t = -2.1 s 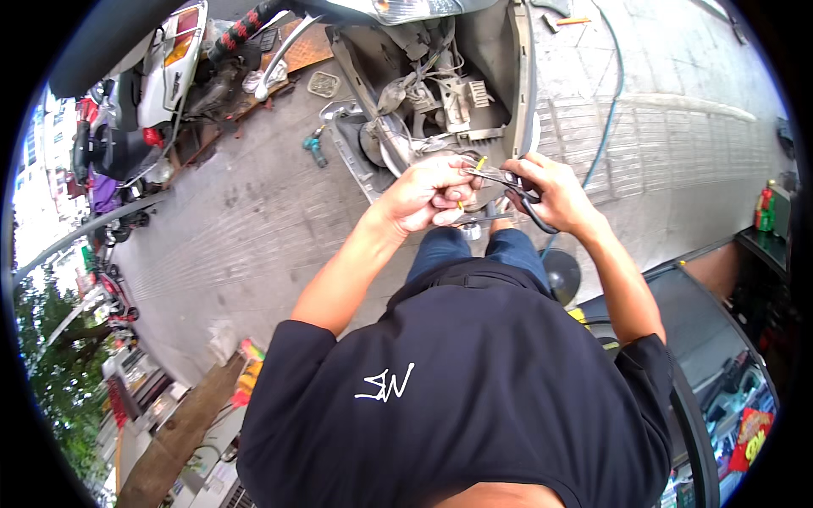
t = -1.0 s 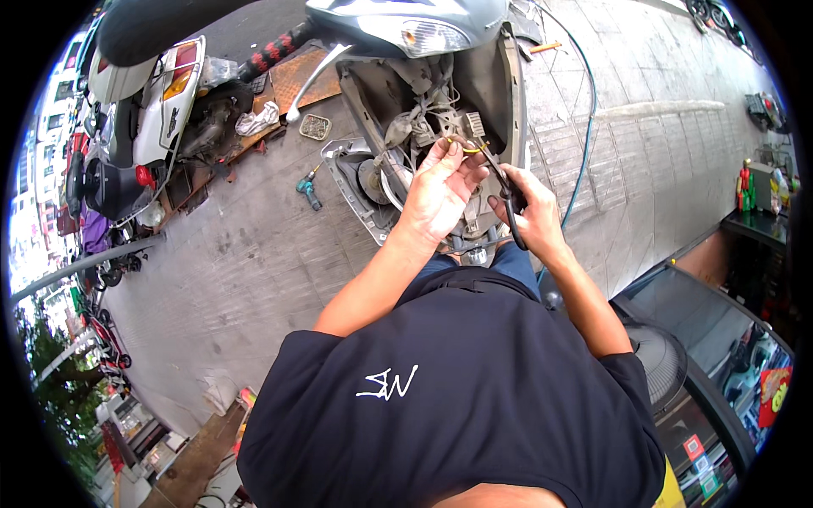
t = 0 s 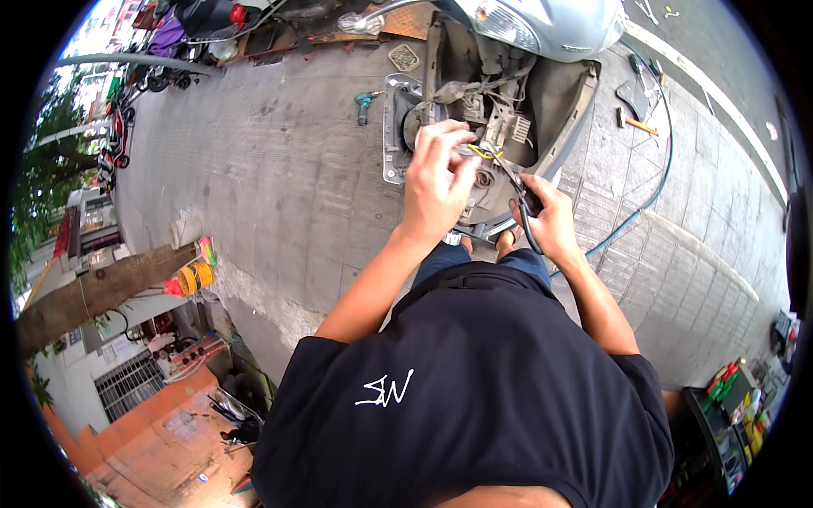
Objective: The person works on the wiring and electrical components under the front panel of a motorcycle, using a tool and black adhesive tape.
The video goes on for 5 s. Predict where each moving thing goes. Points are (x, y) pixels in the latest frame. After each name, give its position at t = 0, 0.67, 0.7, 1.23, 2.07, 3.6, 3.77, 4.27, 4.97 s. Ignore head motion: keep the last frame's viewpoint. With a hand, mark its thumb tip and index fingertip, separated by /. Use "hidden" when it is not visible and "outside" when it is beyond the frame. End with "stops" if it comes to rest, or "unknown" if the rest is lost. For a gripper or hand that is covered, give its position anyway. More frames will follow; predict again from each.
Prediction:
black-handled scissors: (522, 198) (507, 207) (507, 208) (526, 190) (553, 189) (497, 182) (497, 179) (496, 169) (493, 150)
short yellow wire: (481, 154) (472, 169) (472, 170) (493, 159) (517, 168) (423, 176) (433, 170) (454, 157) (468, 142)
left hand: (472, 156)/(468, 139) (467, 177)/(463, 174) (467, 177)/(464, 177) (486, 167)/(485, 172) (505, 173)/(510, 175) (422, 180)/(425, 177) (446, 200)/(443, 192) (451, 160)/(453, 161) (466, 144)/(468, 145)
right hand: (514, 203)/(520, 176) (496, 219)/(501, 186) (497, 218)/(501, 185) (524, 201)/(516, 169) (551, 195)/(542, 169) (508, 196)/(509, 181) (488, 174)/(491, 169) (468, 156)/(468, 143) (512, 122)/(513, 131)

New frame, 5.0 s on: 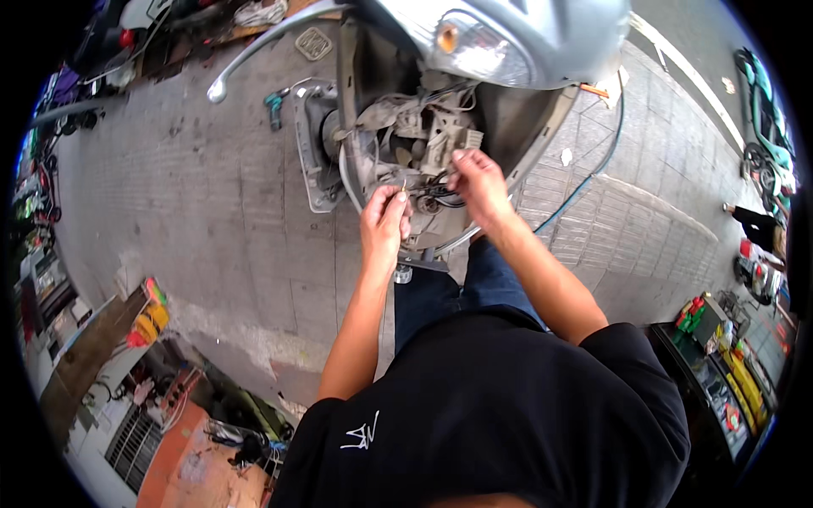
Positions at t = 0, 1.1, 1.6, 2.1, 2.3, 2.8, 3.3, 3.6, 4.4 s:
short yellow wire: (404, 189) (425, 156) (427, 167) (424, 174) (424, 179) (426, 176) (430, 182) (430, 182) (429, 152)
left hand: (403, 194)/(404, 193) (421, 156)/(418, 156) (427, 174)/(425, 171) (421, 179)/(422, 177) (422, 182)/(423, 178) (424, 182)/(421, 177) (427, 181)/(426, 177) (425, 183)/(423, 178) (421, 141)/(424, 138)
right hand: (455, 152)/(458, 163) (431, 150)/(434, 150) (434, 162)/(432, 163) (431, 168)/(429, 170) (430, 171)/(430, 173) (431, 172)/(431, 172) (437, 175)/(437, 176) (430, 186)/(433, 184) (437, 127)/(441, 124)

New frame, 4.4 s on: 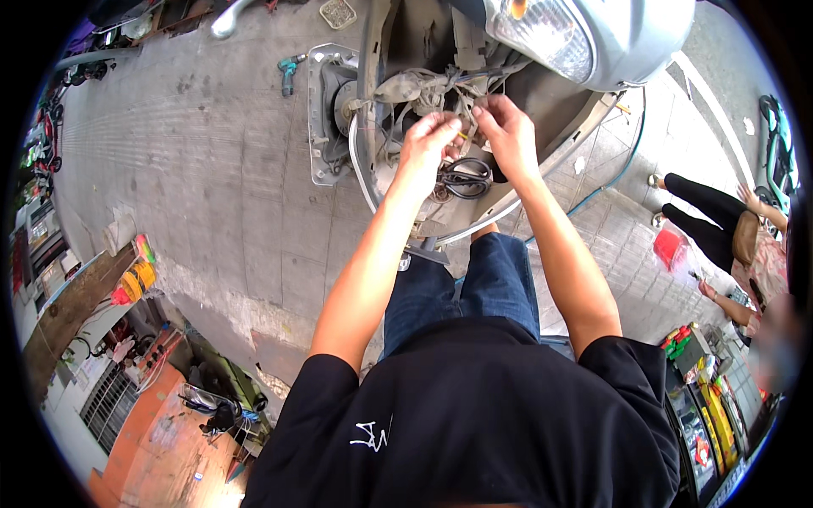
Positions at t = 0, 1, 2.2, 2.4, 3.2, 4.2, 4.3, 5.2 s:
short yellow wire: (461, 135) (465, 97) (468, 97) (469, 94) (467, 91) (465, 137) (466, 140) (467, 106)
left hand: (455, 121)/(459, 119) (463, 91)/(467, 97) (466, 96)/(467, 98) (464, 97)/(464, 96) (467, 93)/(468, 96) (467, 144)/(461, 128) (467, 146)/(463, 134) (458, 101)/(460, 100)
right hand: (476, 110)/(481, 108) (471, 94)/(475, 86) (474, 94)/(472, 84) (474, 91)/(475, 81) (471, 90)/(475, 82) (475, 139)/(458, 120) (477, 141)/(461, 124) (476, 91)/(475, 79)

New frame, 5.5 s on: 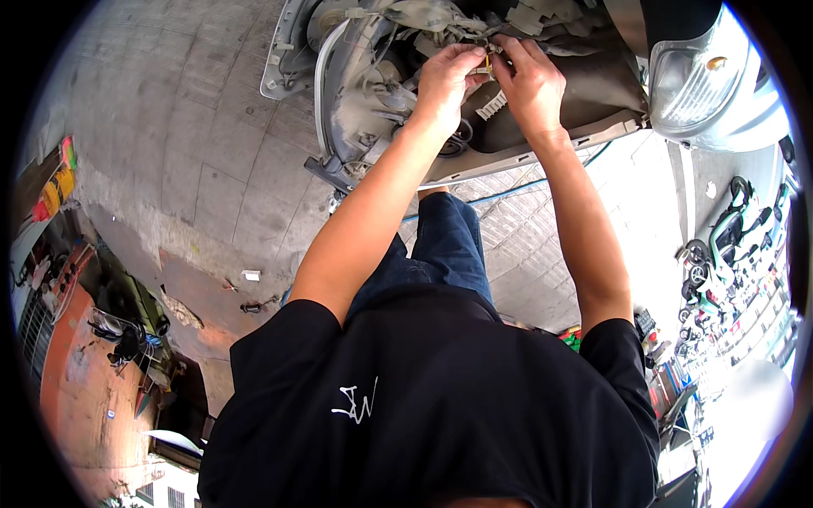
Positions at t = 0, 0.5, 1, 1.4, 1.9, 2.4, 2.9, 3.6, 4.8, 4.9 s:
left hand: (479, 49)/(482, 50) (475, 43)/(477, 46) (423, 60)/(423, 56) (448, 37)/(447, 32) (452, 38)/(458, 34) (478, 42)/(485, 43) (486, 42)/(491, 45) (491, 46)/(497, 48) (496, 51)/(500, 56) (496, 52)/(500, 56)
right hand: (497, 55)/(499, 41) (489, 50)/(491, 51) (445, 74)/(449, 70) (474, 50)/(477, 48) (476, 50)/(479, 48) (493, 50)/(496, 48) (497, 46)/(502, 49) (496, 60)/(501, 43) (500, 57)/(505, 51) (499, 53)/(505, 52)

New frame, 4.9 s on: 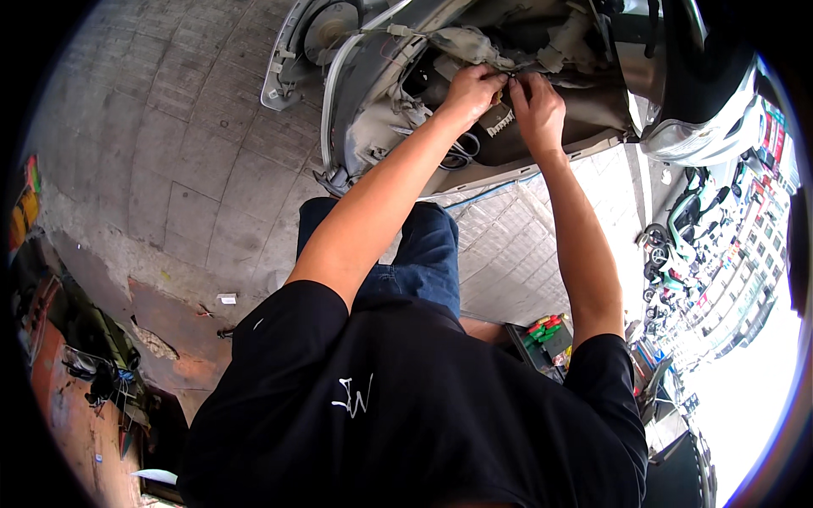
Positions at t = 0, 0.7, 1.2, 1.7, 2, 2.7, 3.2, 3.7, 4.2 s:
left hand: (507, 77)/(508, 81) (505, 75)/(507, 78) (498, 75)/(497, 78) (488, 68)/(489, 70) (498, 85)/(488, 66) (493, 71)/(497, 79) (499, 83)/(495, 71) (495, 71)/(497, 81) (502, 83)/(497, 75)
right hand: (514, 81)/(518, 79) (514, 84)/(517, 79) (505, 88)/(499, 93) (506, 90)/(507, 93) (507, 89)/(506, 96) (509, 91)/(510, 92) stops

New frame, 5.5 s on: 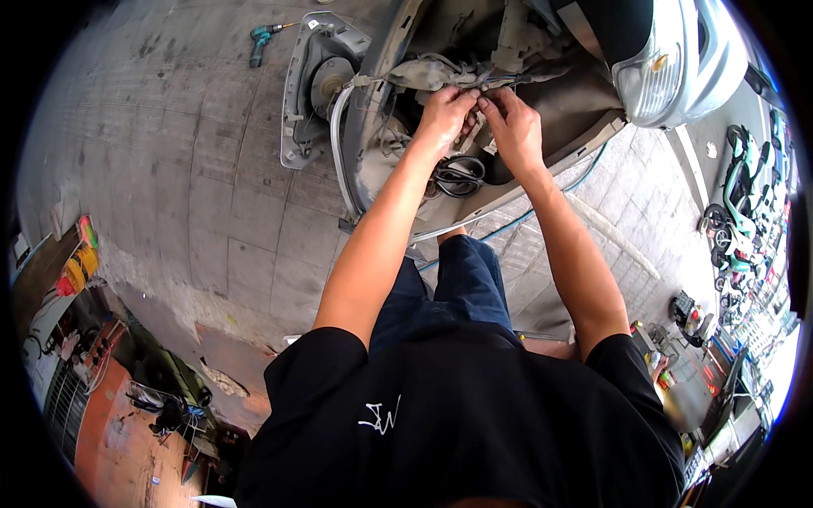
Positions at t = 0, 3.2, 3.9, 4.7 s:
left hand: (476, 90)/(480, 101) (445, 84)/(446, 89) (429, 81)/(432, 83) (455, 92)/(466, 92)
right hand: (483, 102)/(490, 99) (454, 86)/(447, 92) (447, 93)/(456, 85) (459, 91)/(461, 99)

